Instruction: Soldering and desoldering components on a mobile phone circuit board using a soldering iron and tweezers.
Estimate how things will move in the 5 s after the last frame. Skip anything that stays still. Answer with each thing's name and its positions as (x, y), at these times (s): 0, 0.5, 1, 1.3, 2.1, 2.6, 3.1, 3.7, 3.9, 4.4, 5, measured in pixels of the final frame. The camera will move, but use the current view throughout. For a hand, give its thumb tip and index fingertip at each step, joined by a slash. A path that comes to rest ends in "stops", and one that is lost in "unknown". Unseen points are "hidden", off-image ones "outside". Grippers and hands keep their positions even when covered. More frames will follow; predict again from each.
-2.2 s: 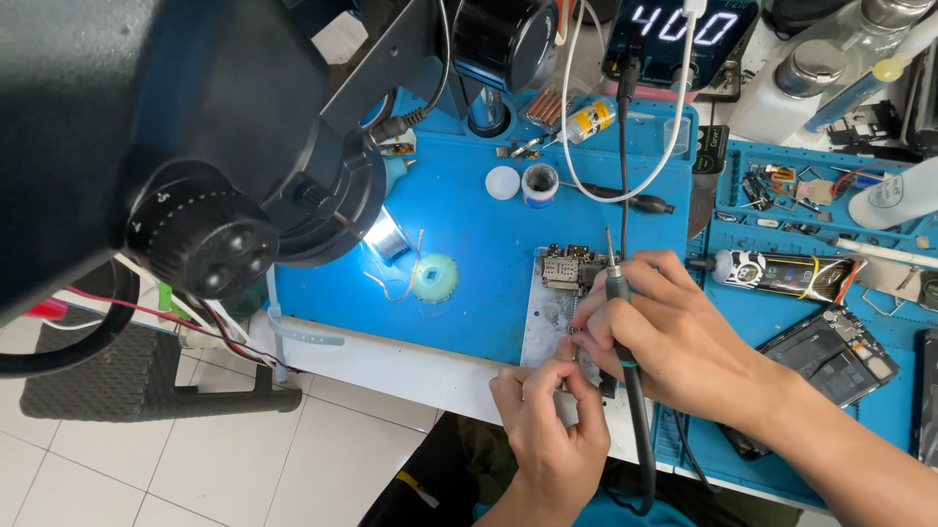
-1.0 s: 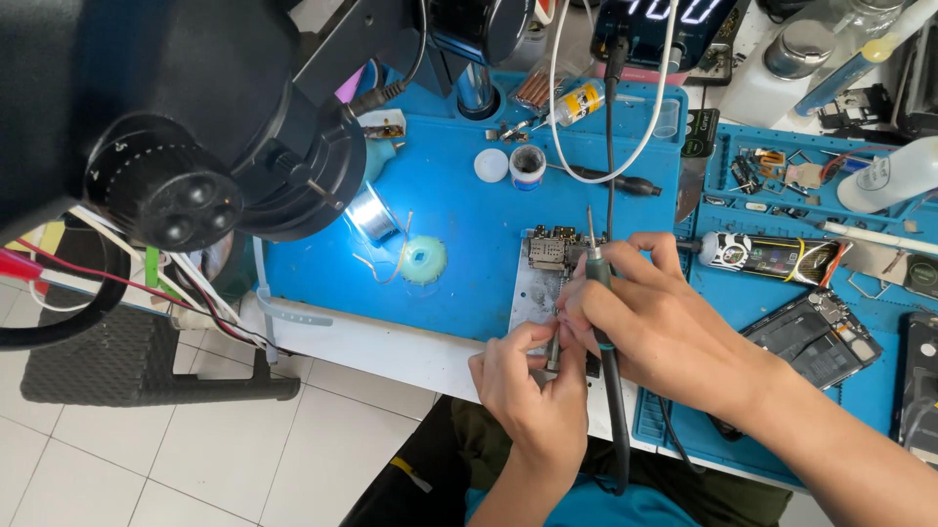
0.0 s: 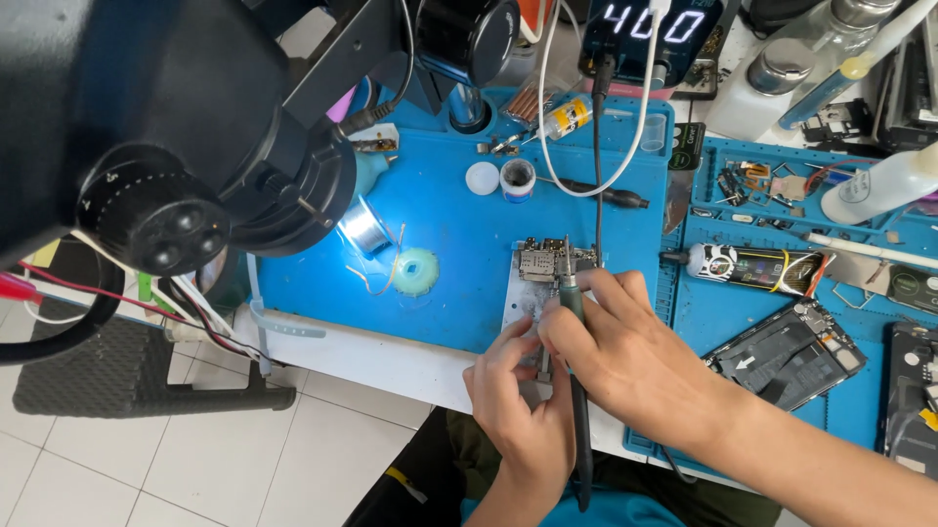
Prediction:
soldering iron with green grip: (575, 337) (590, 343) (589, 337) (590, 337) (586, 348) (580, 338) (584, 332) (579, 317) (582, 325) (579, 320) (570, 319)
left hand: (555, 340)/(538, 343) (553, 339)/(541, 342) (550, 345)/(540, 341) (551, 343)/(536, 339) (555, 342)/(548, 335) (560, 340)/(549, 335) (564, 332)/(560, 340) (560, 320)/(562, 332) (564, 318)/(562, 332) (563, 320)/(561, 330) (549, 326)/(561, 343)
right hand: (560, 338)/(548, 327) (557, 346)/(569, 352) (560, 341)/(577, 357) (565, 344)/(577, 356) (559, 342)/(567, 355) (565, 348)/(565, 344) (613, 335)/(567, 345) (597, 313)/(568, 327) (577, 354)/(554, 336) (579, 326)/(567, 333) (559, 329)/(558, 333)

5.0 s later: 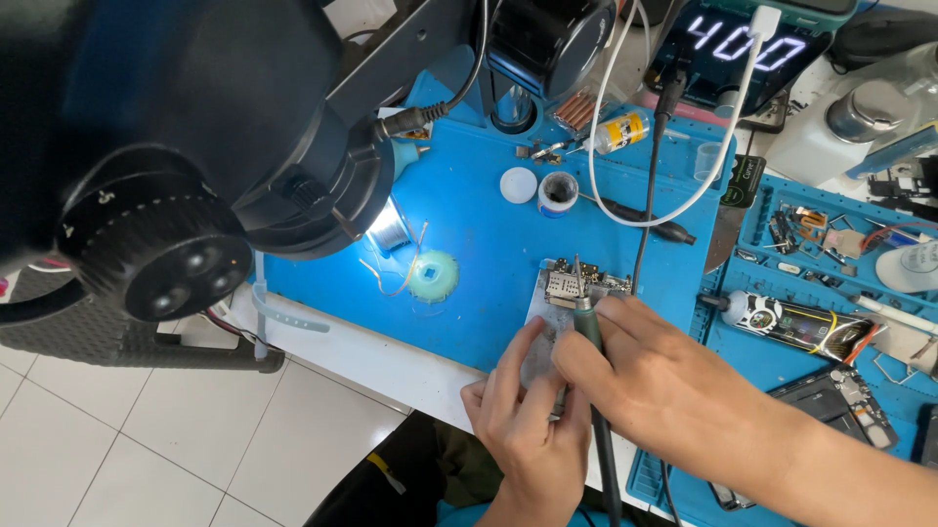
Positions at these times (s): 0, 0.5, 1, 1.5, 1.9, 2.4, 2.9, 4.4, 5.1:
soldering iron with green grip: (592, 356) (582, 365) (585, 378) (575, 376) (582, 374) (583, 373) (605, 370) (681, 401) (683, 403)
left hand: (567, 358)/(578, 378) (568, 364)/(574, 388) (571, 361)/(568, 371) (569, 356)/(565, 355) (573, 357)/(557, 344) (575, 364)/(570, 368) (571, 369)/(575, 373) (581, 383)/(561, 362) (577, 376)/(571, 366)
right hand: (577, 362)/(578, 370) (564, 376)/(561, 359) (567, 382)/(553, 365) (558, 370)/(565, 382) (565, 358)/(568, 365) (562, 372)/(565, 365) (573, 390)/(579, 380) (635, 402)/(665, 425) (637, 404)/(667, 411)

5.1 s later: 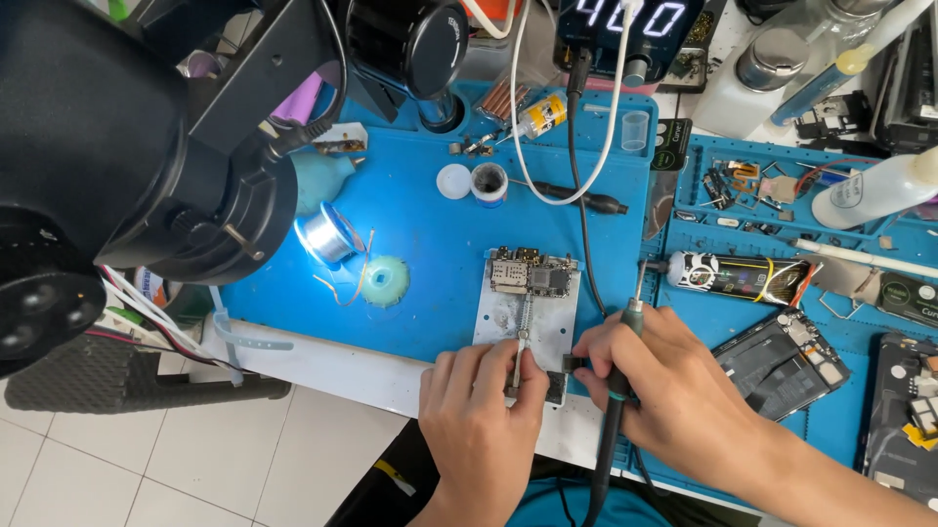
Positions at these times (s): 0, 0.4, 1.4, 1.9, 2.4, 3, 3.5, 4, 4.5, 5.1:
soldering iron with green grip: (623, 366) (638, 359) (669, 358) (708, 333) (710, 402) (704, 376) (710, 423) (703, 443) (687, 455) (598, 411)
blue spool of solder wire: (328, 236) (328, 236) (328, 236) (328, 236) (328, 236) (328, 236) (328, 236) (339, 242) (368, 251) (530, 356)
small black square chip: (572, 362) (579, 363) (491, 311) (495, 335) stops
left hand: (525, 355)/(517, 346) (561, 373)/(566, 358) (490, 321)/(483, 298) (558, 375)/(506, 361) (526, 378)/(516, 368) (461, 359)/(431, 343) (342, 271)/(292, 220) (317, 262)/(312, 259) (337, 267)/(329, 265) (508, 383)/(472, 359)
right hand: (584, 373)/(607, 376) (603, 364)/(623, 365) (618, 379)/(649, 368) (665, 356)/(672, 314) (659, 405)/(649, 382) (642, 364)/(665, 348) (643, 418)/(650, 433) (637, 442)/(643, 437) (631, 460)/(638, 440) (513, 414)/(569, 411)

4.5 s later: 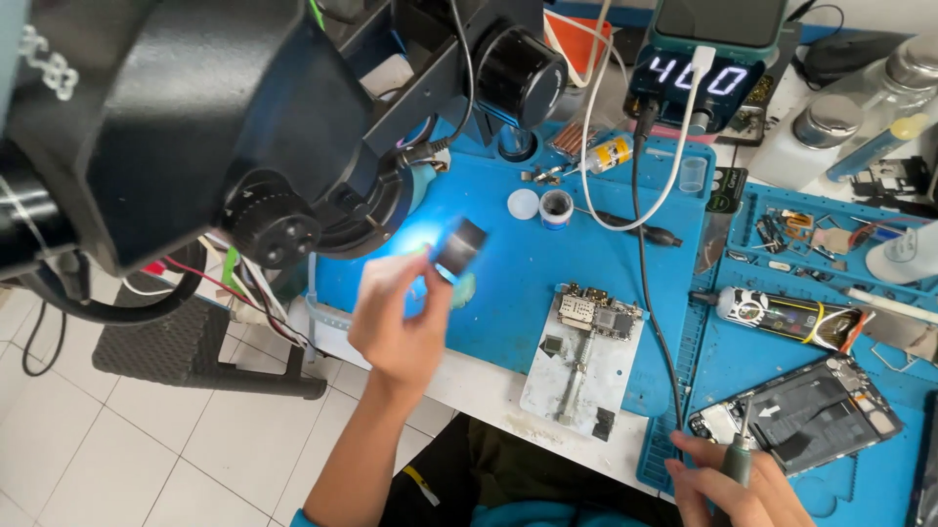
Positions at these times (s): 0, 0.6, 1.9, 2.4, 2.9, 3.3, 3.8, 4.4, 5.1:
soldering iron with green grip: (730, 483) (649, 414) (850, 507) (825, 514) (812, 512) (809, 505) (803, 495) (792, 474) (715, 417)
blue spool of solder wire: (459, 250) (590, 353) (496, 316) (419, 292) (461, 317) (569, 489) (517, 337) (549, 447) (504, 321)
left hand: (430, 261)/(428, 257) (572, 374)/(542, 349) (520, 345)/(491, 267) (448, 300)/(422, 270) (422, 304)/(504, 300) (579, 518)/(619, 456) (578, 374)/(498, 306) (561, 428)/(591, 436) (510, 345)/(542, 310)
right hand: (672, 483)/(681, 461) (570, 407)/(622, 411) outside (774, 511)/(728, 498) (763, 522)/(718, 499) (904, 486)/(882, 457) unknown

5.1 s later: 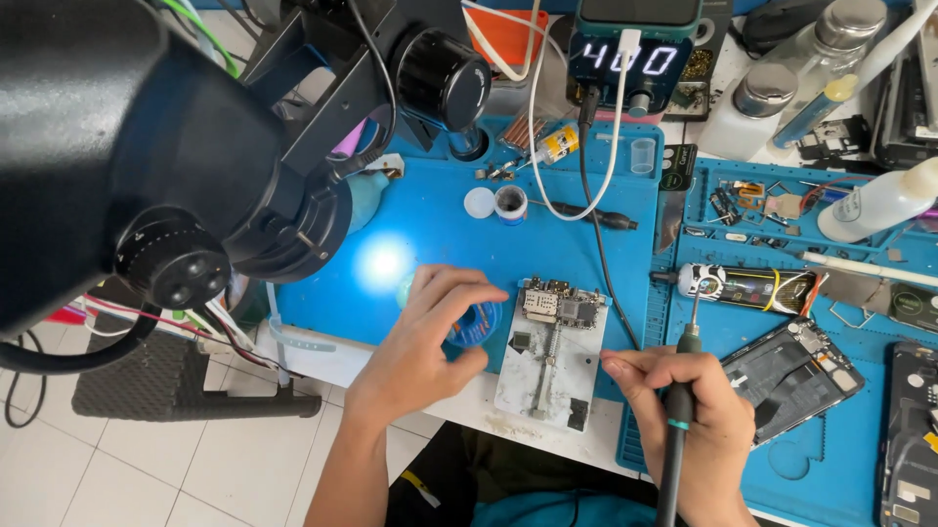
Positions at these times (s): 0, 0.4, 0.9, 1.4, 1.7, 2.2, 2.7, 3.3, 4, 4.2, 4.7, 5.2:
soldering iron with green grip: (682, 392) (663, 394) (675, 384) (701, 380) (721, 404) (678, 415) (662, 421) (656, 426) (646, 439) (648, 459) (646, 458) (644, 450)
blue spool of solder wire: (471, 319) (470, 273) (468, 265) stops
left hand: (477, 344)/(505, 304) (453, 292)/(510, 258) (571, 346)/(585, 323) (582, 339)/(582, 337) (580, 331)/(580, 326) (573, 326)/(569, 323) (578, 327)/(569, 326) (576, 334)/(572, 332) (578, 335)/(576, 329) (577, 335)/(577, 330) (580, 332)/(579, 327) (587, 337)/(583, 328)
right hand: (616, 372)/(648, 384) (602, 373)/(629, 383) (611, 365)/(639, 374) (635, 356)/(661, 366) (687, 389)/(696, 365) (657, 425)/(665, 405) (648, 442)/(666, 415) (646, 462)/(663, 427) (641, 483)/(649, 446) (655, 507)/(653, 450) (653, 505)/(656, 445) (648, 499)/(650, 448)

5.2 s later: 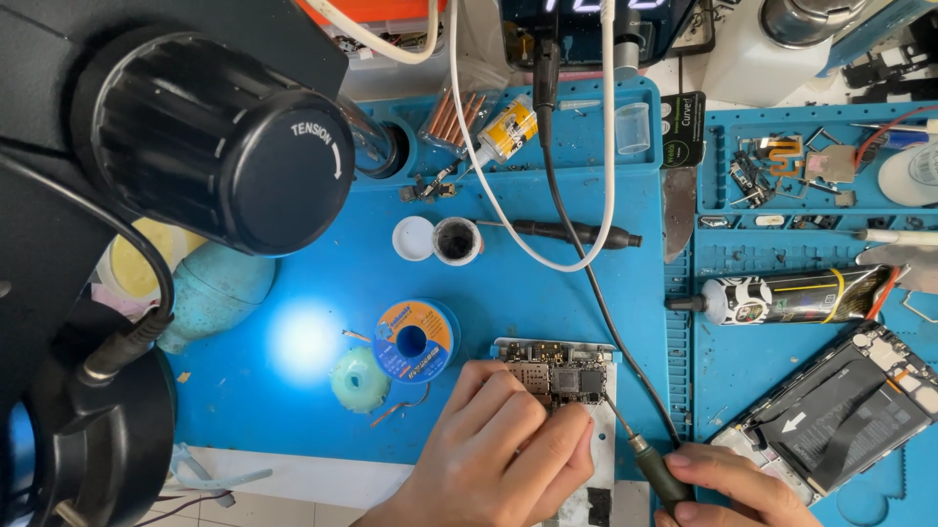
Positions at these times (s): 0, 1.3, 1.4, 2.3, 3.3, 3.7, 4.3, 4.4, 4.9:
right hand: outside/(677, 489) outside/(674, 493) outside/(675, 493) outside/(675, 494) outside/(677, 496) (674, 526)/(681, 489) outside/(677, 493) outside/(676, 494) (666, 523)/(676, 494)

